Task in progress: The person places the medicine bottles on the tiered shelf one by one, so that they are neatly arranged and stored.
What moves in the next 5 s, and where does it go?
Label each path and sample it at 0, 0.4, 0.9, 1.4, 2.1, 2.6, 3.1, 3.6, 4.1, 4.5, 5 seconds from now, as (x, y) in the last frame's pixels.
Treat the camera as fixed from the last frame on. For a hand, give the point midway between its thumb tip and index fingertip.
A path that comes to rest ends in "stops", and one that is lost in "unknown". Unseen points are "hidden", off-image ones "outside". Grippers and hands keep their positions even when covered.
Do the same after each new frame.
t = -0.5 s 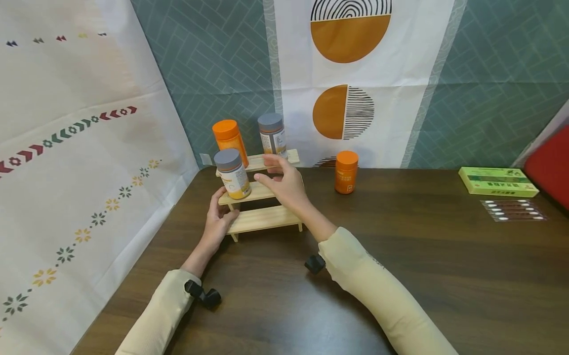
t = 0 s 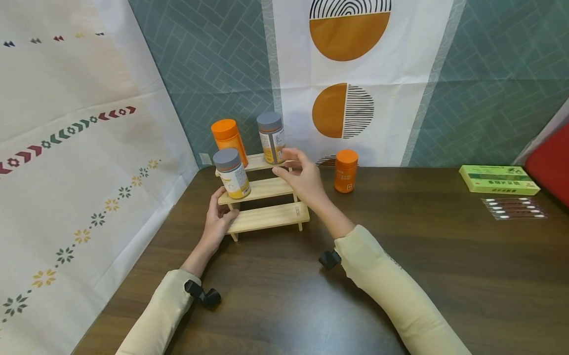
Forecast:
right hand: (275, 159) (287, 156) (300, 148) (320, 139) (342, 136) (345, 144) (342, 153) (341, 158) (341, 160) (341, 159) (338, 150)

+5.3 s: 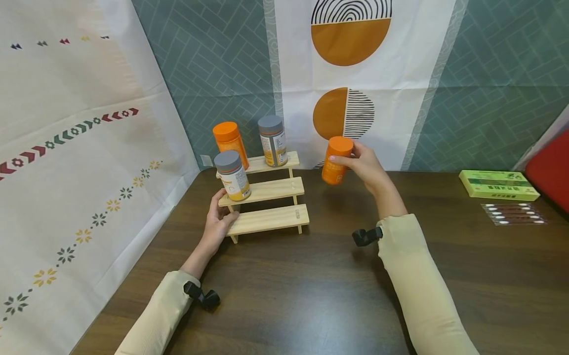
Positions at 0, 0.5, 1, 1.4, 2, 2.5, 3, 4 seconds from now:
small orange medicine bottle: (337, 161) (315, 162) (299, 169) (295, 170) (291, 168) (285, 167) (281, 168) (279, 169)
right hand: (332, 150) (311, 150) (293, 157) (290, 159) (288, 161) (287, 165) (283, 166) (280, 167)

